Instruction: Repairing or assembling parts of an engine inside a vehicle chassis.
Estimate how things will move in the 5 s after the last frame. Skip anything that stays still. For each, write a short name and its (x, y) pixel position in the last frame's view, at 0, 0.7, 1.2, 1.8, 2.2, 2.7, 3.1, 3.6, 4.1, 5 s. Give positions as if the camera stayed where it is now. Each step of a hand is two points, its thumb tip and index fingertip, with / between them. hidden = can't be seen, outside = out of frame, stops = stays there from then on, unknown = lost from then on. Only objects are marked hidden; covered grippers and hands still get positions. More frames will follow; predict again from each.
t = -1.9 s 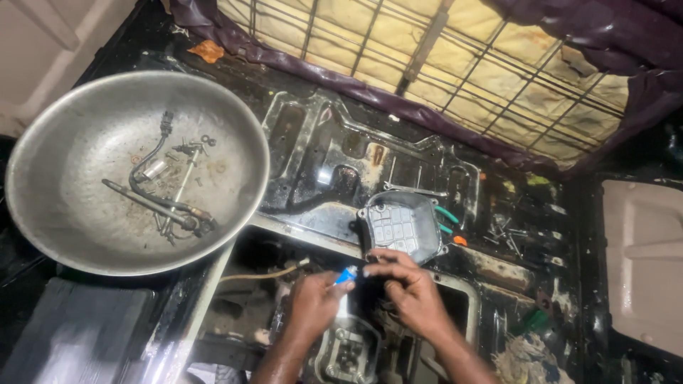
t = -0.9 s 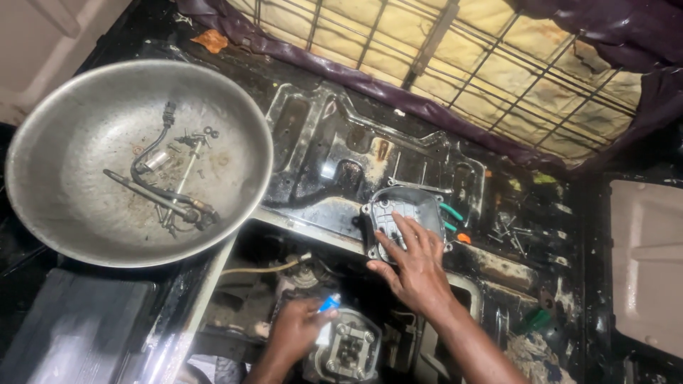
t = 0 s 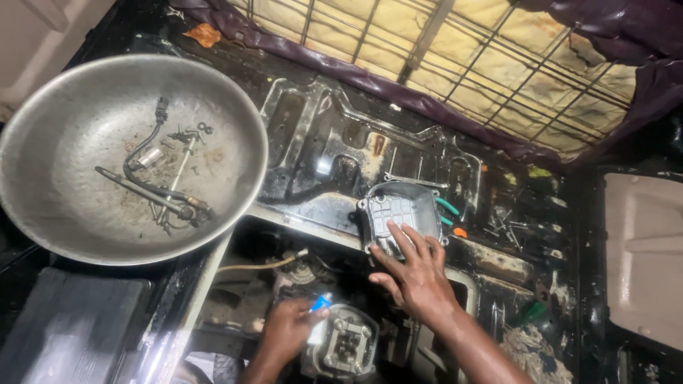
blue and white sealant tube: (319, 307) (325, 310) (325, 312) (342, 291) (366, 262) (367, 258) (338, 225) (335, 186) (337, 181) (339, 179)
left hand: (327, 312)/(325, 309) (332, 315)/(329, 315) (333, 317)/(332, 317) (346, 290)/(349, 280) (367, 261)/(372, 260) (367, 258)/(367, 263) (345, 220)/(343, 218) (337, 177)/(329, 182) (340, 174)/(329, 178) (340, 173)/(328, 174)
right hand: (375, 280)/(377, 251) (382, 286)/(397, 250) (375, 286)/(392, 245) (400, 280)/(410, 245) (408, 282)/(389, 239) (403, 285)/(381, 249) (399, 262)/(383, 226) (374, 211)/(385, 184) (375, 203)/(378, 185) (379, 200)/(387, 175)

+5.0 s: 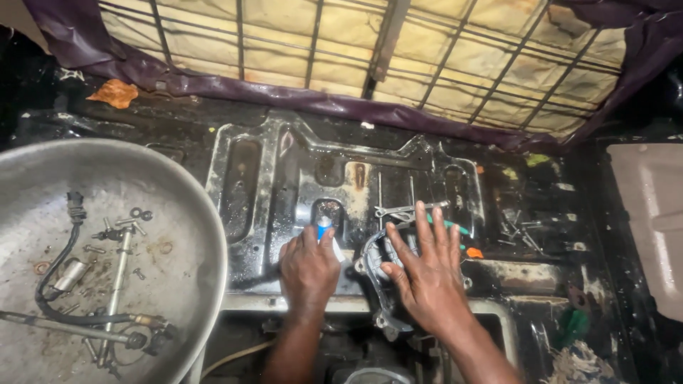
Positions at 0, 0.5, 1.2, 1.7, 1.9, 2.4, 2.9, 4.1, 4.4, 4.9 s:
blue and white sealant tube: (327, 236) (326, 238) (325, 232) (328, 232) (328, 230) (337, 233) stops
left hand: (327, 231)/(312, 230) (326, 231)/(313, 232) (326, 228)/(315, 235) (328, 232)/(322, 234) (327, 233)/(323, 232) (339, 227)/(332, 239) (341, 228)/(336, 244) (342, 228)/(336, 240) stops
right hand: (386, 265)/(388, 227) (381, 279)/(370, 257) (385, 265)/(395, 227) (363, 228)/(337, 196) (358, 228)/(332, 201) (448, 260)/(444, 207) (404, 250)/(422, 209) (408, 251)/(438, 215) (416, 249)/(447, 212) (405, 256)/(425, 221)

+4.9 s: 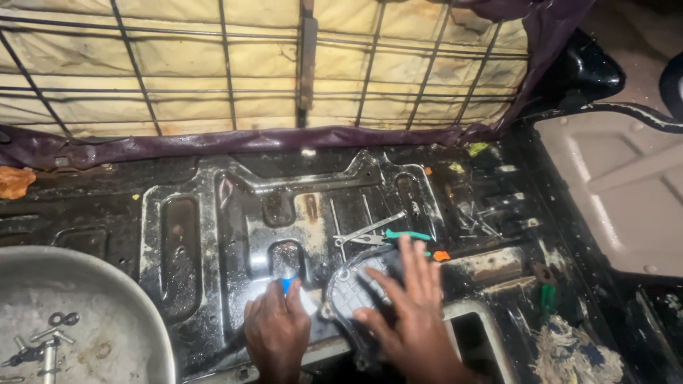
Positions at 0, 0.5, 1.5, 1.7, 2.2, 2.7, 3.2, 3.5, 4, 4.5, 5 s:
right hand: (361, 308)/(374, 262) (373, 293)/(407, 243) (378, 307)/(412, 261) (387, 311)/(429, 266) (380, 310)/(431, 269) (366, 285)/(407, 244) (370, 292)/(415, 254) (373, 291)/(408, 251) (369, 297)/(410, 251) (370, 303)/(420, 261) (353, 281)/(389, 237)

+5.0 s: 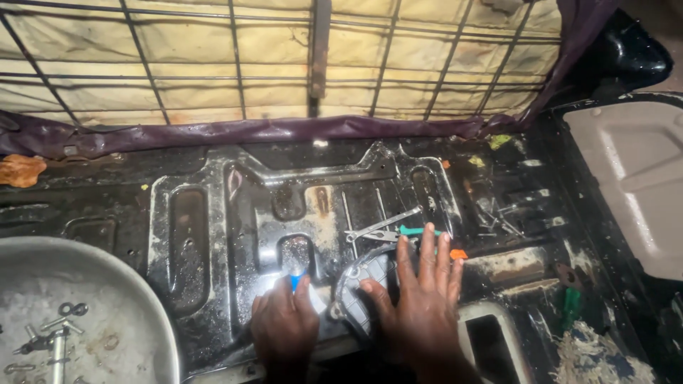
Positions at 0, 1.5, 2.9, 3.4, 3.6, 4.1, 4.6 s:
blue and white sealant tube: (301, 286) (307, 293) hidden hidden hidden outside (565, 257)
dirty cotton waste rag: (598, 356) (598, 356) outside hidden hidden hidden hidden
right hand: (366, 282)/(406, 235) (468, 380)/(461, 326) outside unknown

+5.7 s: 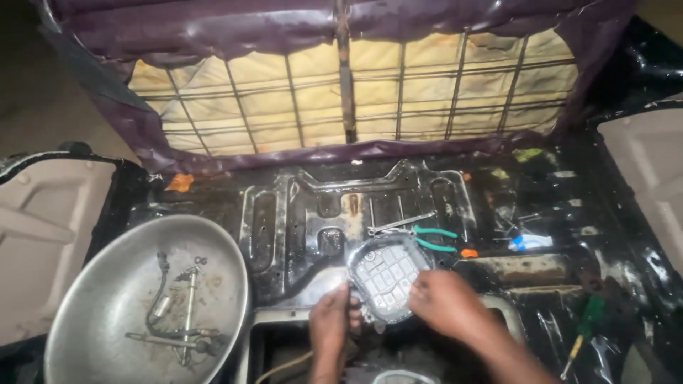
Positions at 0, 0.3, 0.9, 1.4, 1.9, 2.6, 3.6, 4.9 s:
grey metal valve cover: (388, 277) (388, 277) (388, 277) (388, 277) (388, 277) (396, 271) (419, 311) outside
left hand: (344, 287)/(353, 293) (343, 285)/(352, 290) (348, 275)/(352, 273) (349, 278)/(355, 275) (348, 278)/(353, 276) (348, 275)/(358, 279) (324, 289)/(372, 288) outside
right hand: (412, 294)/(422, 295) (598, 334)/(588, 323) (385, 269)/(391, 262) (369, 259)/(380, 256) (367, 262)/(379, 254) (648, 219)/(617, 182) (497, 264)/(461, 259) outside

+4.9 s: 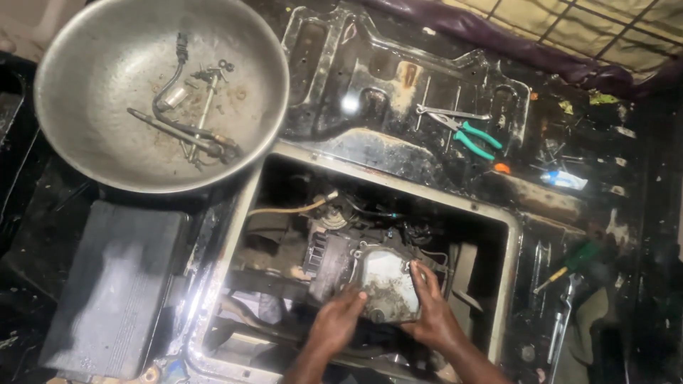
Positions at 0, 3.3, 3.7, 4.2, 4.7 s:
small metal bolt: hidden (530, 207) (443, 260) (431, 264) (426, 261)
right hand: (396, 325)/(413, 257) (557, 216)/(540, 203) (446, 267)/(447, 263) (439, 268)/(434, 266) (433, 259)/(431, 261)

